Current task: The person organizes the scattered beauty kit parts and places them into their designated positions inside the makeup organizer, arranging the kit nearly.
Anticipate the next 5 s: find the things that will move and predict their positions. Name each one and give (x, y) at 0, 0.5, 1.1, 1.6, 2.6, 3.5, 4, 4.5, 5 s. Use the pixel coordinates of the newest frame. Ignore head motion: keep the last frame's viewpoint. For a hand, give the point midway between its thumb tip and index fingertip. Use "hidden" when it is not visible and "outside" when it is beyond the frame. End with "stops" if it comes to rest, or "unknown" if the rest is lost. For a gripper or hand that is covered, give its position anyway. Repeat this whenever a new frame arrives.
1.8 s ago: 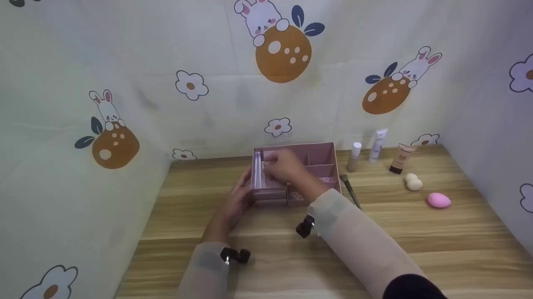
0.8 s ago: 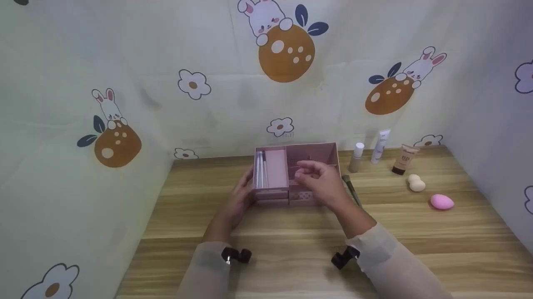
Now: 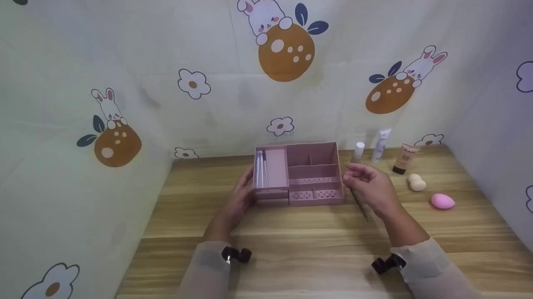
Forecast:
dark green makeup brush: (357, 200) (357, 200) (357, 200) (357, 200) (356, 195) (357, 195) (356, 189) (350, 183) (336, 183)
right hand: (342, 175) (355, 178) (356, 185) (353, 193) (355, 200) (354, 201) (353, 194) (348, 187) (335, 188)

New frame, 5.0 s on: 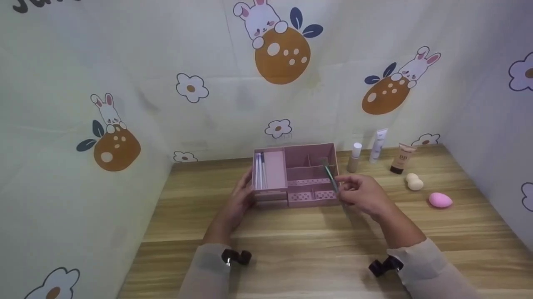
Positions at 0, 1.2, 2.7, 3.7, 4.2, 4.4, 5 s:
dark green makeup brush: (334, 183) (283, 171) (275, 170) stops
right hand: (333, 189) (282, 179) (274, 167) (272, 170) (271, 169) (273, 170) (281, 172)

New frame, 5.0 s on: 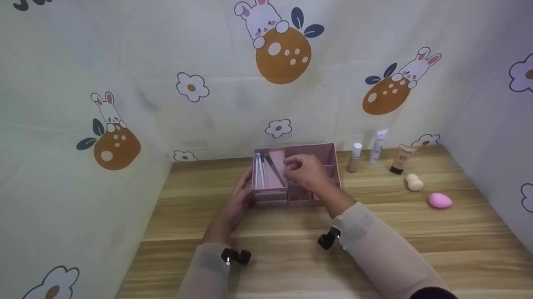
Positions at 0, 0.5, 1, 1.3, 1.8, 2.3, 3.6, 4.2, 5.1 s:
pink makeup sponge: (440, 200) (440, 200) (440, 200) (440, 200) (440, 200) (440, 200) (440, 200) (438, 200) (417, 195)
right hand: (281, 171) (300, 173) (326, 175) (344, 178) (379, 186) (412, 192) (445, 199) (441, 199) (416, 195)

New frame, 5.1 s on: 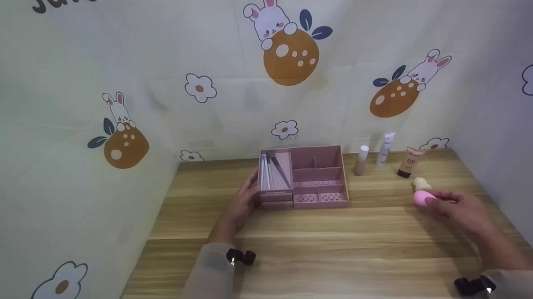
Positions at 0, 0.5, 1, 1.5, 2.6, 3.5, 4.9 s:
pink makeup sponge: (425, 199) (392, 192) (354, 190) (327, 190) (309, 192) (306, 198) (308, 197)
right hand: (424, 199) (390, 193) (353, 190) (326, 191) (306, 192) (306, 198) (364, 182)

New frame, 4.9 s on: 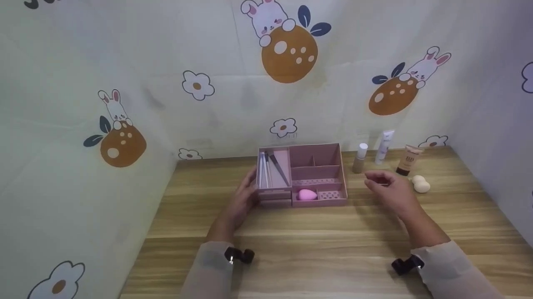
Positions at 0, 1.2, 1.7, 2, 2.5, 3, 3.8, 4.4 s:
beige gourd-shaped makeup sponge: (421, 184) (421, 184) (421, 184) (420, 183) (419, 184) (413, 183) (379, 180) (350, 184)
right hand: (363, 181) (421, 177) (425, 183) (422, 183) (421, 185) (410, 185) (379, 182) (350, 187)

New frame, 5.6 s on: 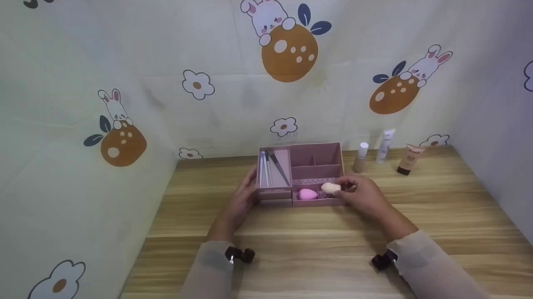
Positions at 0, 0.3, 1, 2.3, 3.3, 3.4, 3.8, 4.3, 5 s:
right hand: (331, 191) (328, 194) (327, 195) (374, 174) (418, 164) (421, 160) (417, 151) (412, 151) (406, 155)

